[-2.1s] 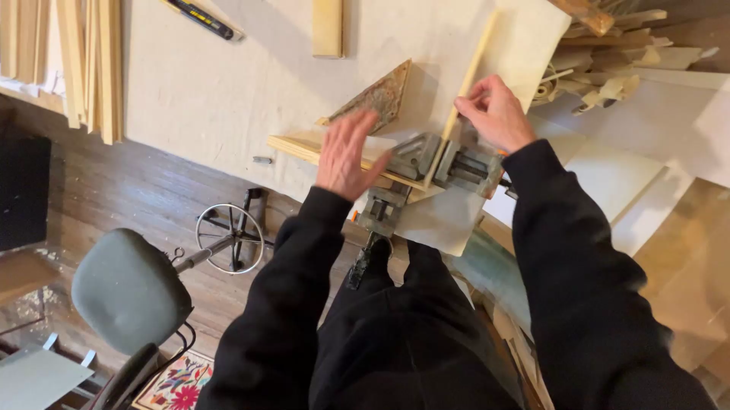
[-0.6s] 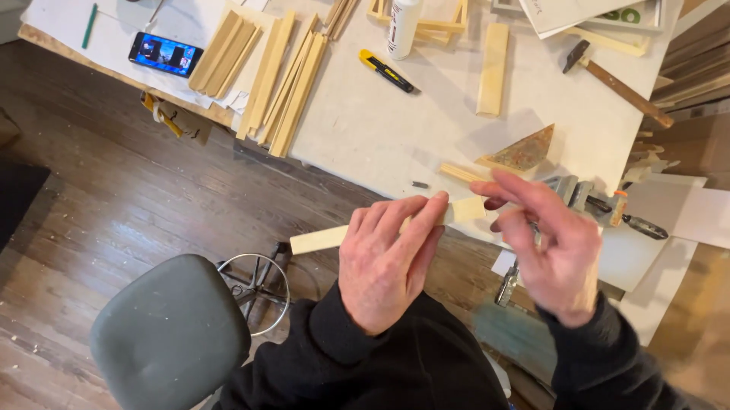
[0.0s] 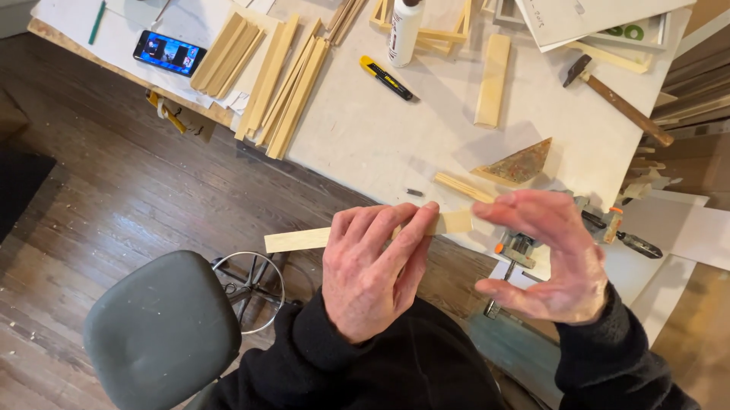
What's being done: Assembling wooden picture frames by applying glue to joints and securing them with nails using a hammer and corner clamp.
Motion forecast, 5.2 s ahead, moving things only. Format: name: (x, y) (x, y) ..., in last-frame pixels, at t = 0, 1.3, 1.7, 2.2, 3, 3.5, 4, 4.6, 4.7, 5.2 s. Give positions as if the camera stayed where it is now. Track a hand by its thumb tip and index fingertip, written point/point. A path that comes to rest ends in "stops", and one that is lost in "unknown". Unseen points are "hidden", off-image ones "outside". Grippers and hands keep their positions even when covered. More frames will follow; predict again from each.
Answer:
L-shaped wooden frame corner: (367, 232) (396, 243) (396, 247) (375, 181) (369, 151) (377, 148) (381, 127) (366, 106) stops
yellow and black utility knife: (387, 79) (387, 79) (387, 79) (387, 79) (387, 79) (384, 80) (413, 99) (436, 117) stops
left hand: (423, 241)/(433, 200) (457, 254)/(473, 219) (455, 254)/(468, 217) (320, 244)/(311, 231) (347, 212)/(335, 206) (364, 206)/(342, 192) (359, 171)/(363, 146) (352, 144)/(347, 122) (366, 130)/(354, 113) (415, 154)/(431, 152)
right hand: (478, 290)/(515, 199) (506, 238)/(490, 141) (505, 224)/(508, 153) (585, 231)/(581, 239) (533, 232)/(519, 239) (397, 94)/(400, 77) (410, 93)/(411, 77) (420, 116)/(428, 108) (396, 138)/(394, 129) (425, 163)/(454, 140)

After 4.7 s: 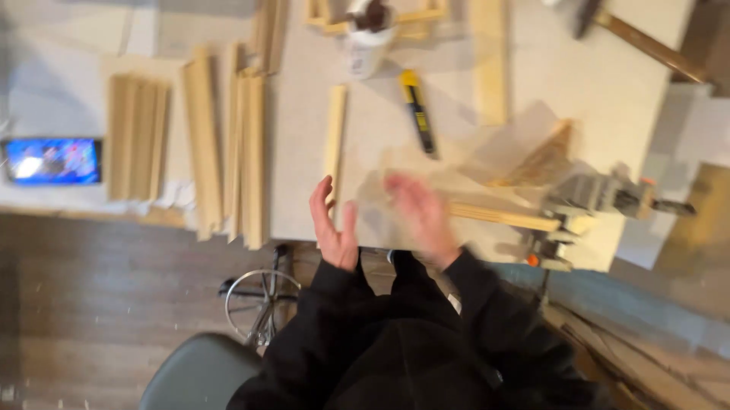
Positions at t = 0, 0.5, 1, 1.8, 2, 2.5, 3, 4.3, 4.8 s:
yellow and black utility knife: (419, 113) (419, 113) (394, 99) (613, 297) (635, 265) (622, 269) (636, 268) (657, 281) (543, 135)
left hand: (360, 201)/(333, 175) (440, 230)/(450, 196) (422, 127)/(439, 118) (640, 287)/(608, 231) (592, 241)/(609, 220) (572, 236)/(584, 220) (574, 236)/(585, 220) (560, 264)/(558, 261) (319, 292)/(334, 312)
right hand: (401, 194)/(392, 178) (481, 297)/(497, 223) (552, 302)/(541, 312) (627, 259)/(639, 244) (627, 235)/(636, 223) (610, 241)/(618, 227) (612, 238)/(618, 226) (591, 272)/(586, 263) (529, 126)/(520, 109)

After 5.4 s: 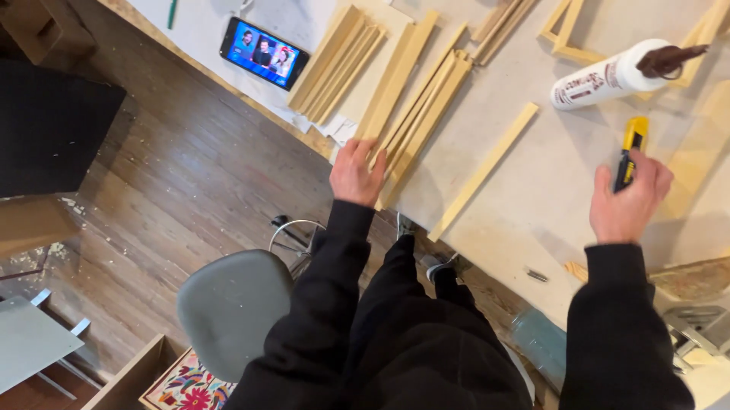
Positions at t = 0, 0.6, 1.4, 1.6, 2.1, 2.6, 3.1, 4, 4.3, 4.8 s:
yellow and black utility knife: (630, 156) (645, 164) stops
long wooden frame strip: (397, 82) (404, 76) (481, 162) (485, 165) (389, 148) (300, 91) (353, 58) (416, 65) (518, 192) (541, 279)
short wooden frame strip: hidden hidden hidden hidden hidden hidden (346, 18) (374, 14) (457, 114) (523, 222)
left hand: (383, 150)/(376, 141) (398, 117)/(391, 105) (430, 175)/(436, 158) (370, 124)/(369, 121) (352, 107)/(367, 99) (341, 57)/(327, 49) (359, 50)/(341, 36) (417, 55)/(416, 39) (491, 160)/(492, 143) (494, 244)/(526, 200)
right hand: (605, 178)/(630, 161) (504, 209)/(504, 199) (485, 153)/(484, 139) (493, 158)/(492, 149) (441, 208)/(447, 186) (433, 237)/(429, 228) (432, 240)/(428, 231) (440, 237)/(439, 216) (541, 229)/(545, 220) (574, 251)/(586, 237)

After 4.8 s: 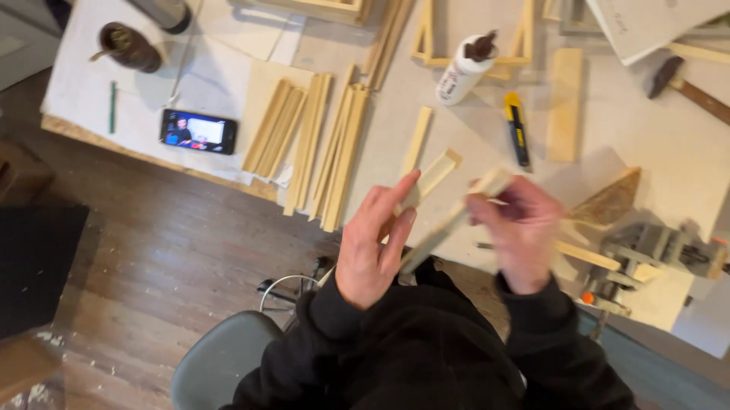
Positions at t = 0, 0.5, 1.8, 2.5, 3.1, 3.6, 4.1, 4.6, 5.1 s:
long wooden frame strip: (451, 225) (412, 240) (412, 242) (416, 245) (406, 242) (329, 308) (331, 305) (367, 283) (359, 279)
short wooden frame strip: (420, 189) (432, 209) (433, 217) (435, 218) (427, 208) (346, 267) (356, 272) (394, 268) (389, 266)
white glue bottle with brown nozzle: (464, 69) (464, 69) (464, 69) (464, 69) (464, 69) (457, 62) (578, 117) (652, 176) (638, 162)
left hand: (409, 215)/(413, 172) (439, 240)/(430, 183) (450, 239)/(449, 210) (452, 243)/(450, 213) (441, 234)/(438, 205) (364, 282)/(352, 255) (378, 284)/(369, 261) (418, 291)/(422, 256) (411, 289)/(419, 256)
right hand: (472, 197)/(478, 183) (455, 203)/(461, 181) (477, 202)/(486, 185) (479, 206)/(489, 189) (510, 182)/(482, 175) (479, 78)/(435, 58) (571, 133)/(587, 78) outside/(692, 121) (715, 178)/(693, 119)

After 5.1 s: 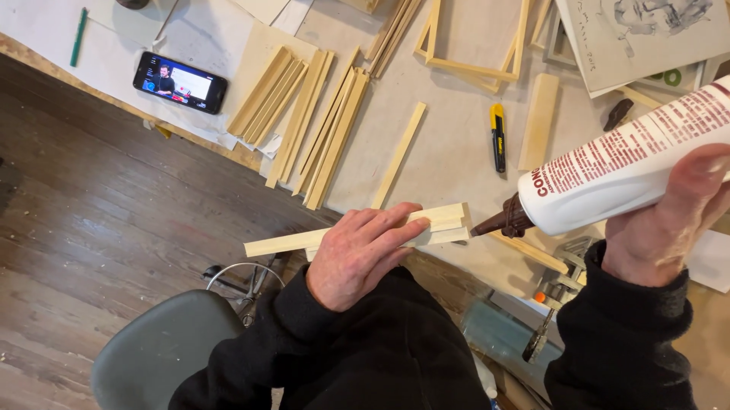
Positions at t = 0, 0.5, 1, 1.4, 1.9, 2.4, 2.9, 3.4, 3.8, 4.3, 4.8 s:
long wooden frame strip: (356, 235) (359, 234) (363, 234) (364, 233) (335, 245) (287, 246) (313, 204) (407, 244) (451, 285) (478, 312) (482, 307)
short wooden frame strip: (388, 227) (390, 226) (394, 227) (397, 228) (367, 237) (320, 234) (338, 196) (434, 245) (479, 285) (508, 311) (515, 305)
white glue bottle with brown nozzle: (627, 163) (622, 164) (625, 164) (623, 154) (547, 70) (465, 75) (466, 82) stops
left hand: (402, 254)/(421, 219) (403, 256)/(425, 219) (406, 257)/(428, 220) (409, 259)/(431, 222) (383, 261)/(395, 228) (335, 258)/(342, 220) (351, 225)/(365, 189) (430, 278)/(460, 247) (471, 318)/(505, 290) (496, 343)/(531, 316) (506, 337)/(541, 310)
right hand: (689, 180)/(671, 138) (671, 168)/(685, 126) (664, 169)/(677, 124) (670, 164)/(681, 125) (529, 71)/(552, 38) (445, 88)/(445, 86) (446, 140)/(432, 125) (514, 280)/(503, 250) (572, 335)/(553, 307) (589, 335)/(564, 298) (626, 394)/(601, 371)

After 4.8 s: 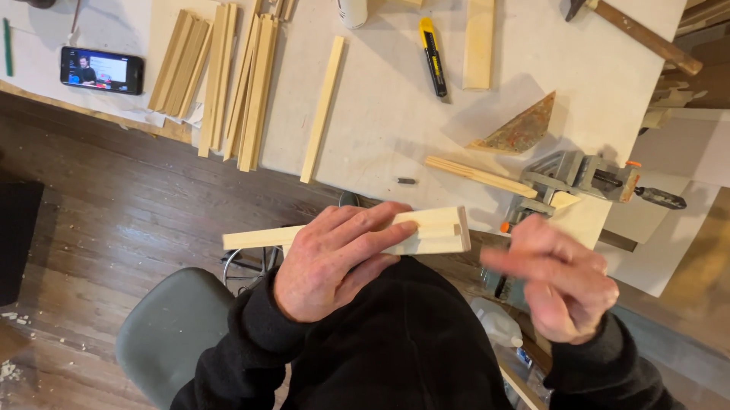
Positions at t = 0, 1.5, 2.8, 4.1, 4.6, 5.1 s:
long wooden frame strip: (346, 235) (361, 235) (414, 202) (590, 125) stops
short wooden frame strip: (386, 223) (387, 219) (406, 242) (484, 194) stops
mottled triangular block: (522, 129) (522, 129) (522, 129) (543, 122) (594, 148) (594, 158)
left hand: (391, 262)/(408, 221) (407, 256)/(429, 213) (447, 265)/(467, 260) (516, 129)/(521, 106) (562, 154)/(577, 129) (565, 162)/(578, 140)
right hand: (523, 292)/(491, 273) (552, 287)/(516, 245) (501, 224)/(500, 192) (591, 124)/(620, 101) (596, 136)/(615, 114) (601, 133)/(616, 112)

